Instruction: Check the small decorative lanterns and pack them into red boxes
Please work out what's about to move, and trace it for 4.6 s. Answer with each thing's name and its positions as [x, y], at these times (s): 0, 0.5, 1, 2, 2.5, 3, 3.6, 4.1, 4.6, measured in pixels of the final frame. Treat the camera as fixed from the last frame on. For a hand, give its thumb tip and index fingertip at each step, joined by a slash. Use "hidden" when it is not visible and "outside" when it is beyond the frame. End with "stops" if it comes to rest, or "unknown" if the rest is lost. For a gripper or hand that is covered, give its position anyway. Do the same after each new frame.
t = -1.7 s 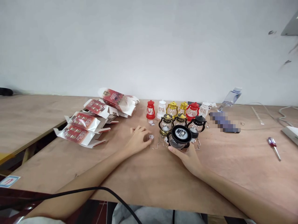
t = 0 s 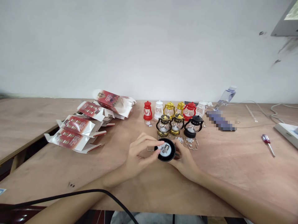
white battery cover: [161, 147] [165, 149] [166, 150] [163, 152] [165, 154] [166, 155] [165, 154] [164, 150] [163, 153]
left hand: [159, 150]/[164, 146] [158, 159]/[168, 157] [157, 158]/[167, 154] [157, 158]/[164, 156] [158, 159]/[165, 157] [157, 160]/[164, 157] [159, 157]/[163, 155] [159, 152]/[162, 151] [164, 158]/[164, 142]

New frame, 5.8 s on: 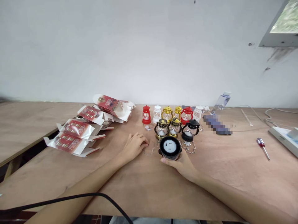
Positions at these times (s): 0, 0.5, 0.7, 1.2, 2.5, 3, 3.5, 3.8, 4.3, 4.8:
black lantern: [170, 149] [167, 150] [165, 151] [165, 153] [164, 154] [168, 147] [163, 157] stops
left hand: [147, 144]/[147, 146] [146, 140]/[150, 142] [148, 146]/[156, 149] [153, 147]/[157, 146] [154, 149]/[153, 153] [150, 140]/[152, 140] [158, 153]/[158, 155] [158, 152]/[157, 154] [157, 154]/[158, 156] [157, 155]/[159, 155]
right hand: [161, 160]/[163, 146] [162, 159]/[166, 152] [164, 158]/[167, 152] [165, 158]/[167, 152] [165, 157]/[167, 152] [160, 159]/[162, 149] [161, 163]/[164, 157] stops

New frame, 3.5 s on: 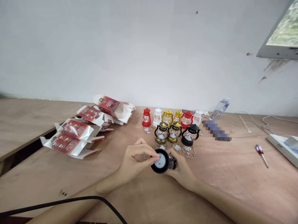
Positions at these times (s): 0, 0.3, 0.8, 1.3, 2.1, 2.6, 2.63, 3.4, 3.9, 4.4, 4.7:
black lantern: [163, 162] [162, 163] [162, 163] [162, 162] [163, 160] [164, 159] [164, 159] [161, 159] [151, 149] [130, 129] [139, 133]
left hand: [159, 158]/[158, 159] [159, 157]/[158, 158] [158, 159]/[159, 161] [158, 159]/[160, 160] [155, 159]/[162, 159] [156, 165]/[164, 157] [157, 166]/[164, 156] [164, 170]/[161, 150] [155, 156]/[150, 141] [136, 133]/[130, 124] [139, 138]/[139, 128]
right hand: [160, 168]/[164, 162] [162, 169]/[163, 161] [161, 170]/[164, 162] [161, 170]/[163, 162] [160, 168]/[163, 160] [161, 167]/[164, 160] [161, 167]/[164, 160] [158, 178]/[157, 159] [211, 125]/[231, 116] unknown

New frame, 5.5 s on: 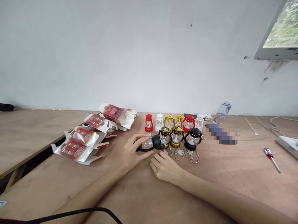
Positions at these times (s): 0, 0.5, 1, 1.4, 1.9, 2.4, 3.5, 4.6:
black lantern: [149, 144] [153, 151] [150, 152] [149, 151] [153, 154] [156, 158] [157, 160] [156, 161]
wire lantern handle: [150, 159] [157, 167] [157, 175] [169, 163] [168, 157] stops
left hand: [151, 150]/[149, 140] [154, 157]/[150, 142] [157, 157]/[147, 138] [154, 155]/[151, 140] [157, 161]/[156, 146] [159, 166]/[158, 151] [160, 169]/[159, 153] [158, 170]/[159, 155]
right hand: [151, 164]/[154, 166] [162, 162]/[161, 165] [158, 165]/[157, 168] [171, 154]/[170, 158] [173, 150]/[175, 155] [171, 149]/[172, 152] [174, 149]/[171, 145] [173, 150]/[169, 147]

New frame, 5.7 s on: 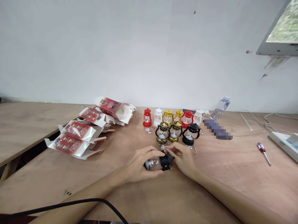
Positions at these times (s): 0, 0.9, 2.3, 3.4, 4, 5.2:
black lantern: [158, 164] [153, 152] [162, 159] stops
wire lantern handle: [168, 158] [167, 149] [161, 161] [160, 168] stops
red cardboard box: [115, 108] [115, 108] [115, 108] [148, 85] [162, 97] [154, 91]
left hand: [161, 172]/[165, 157] [154, 159]/[155, 143] [150, 148]/[150, 129] [145, 94]/[147, 82] [143, 99]/[147, 88] [150, 98]/[151, 87]
right hand: [166, 149]/[166, 153] [172, 143]/[171, 146] [160, 162]/[160, 153] [154, 103]/[160, 84] [161, 103]/[183, 72] [157, 113]/[155, 95]

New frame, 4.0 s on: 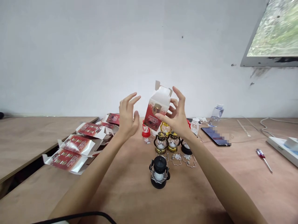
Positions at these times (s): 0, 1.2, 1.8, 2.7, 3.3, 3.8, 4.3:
red cardboard box: [157, 110] [149, 105] [152, 96] [152, 123] [153, 110] [152, 111] [150, 112]
left hand: [141, 111]/[144, 101] [146, 111]/[147, 102] [149, 116]/[160, 108] [156, 124]/[166, 123] [160, 119]/[159, 107] [152, 119]/[161, 113] [148, 113]/[154, 107]
right hand: [157, 114]/[174, 87] [153, 124]/[150, 108] [153, 119]/[156, 98] [153, 121]/[153, 118] [163, 107]/[167, 115] [165, 107]/[164, 101] [156, 115]/[155, 109]

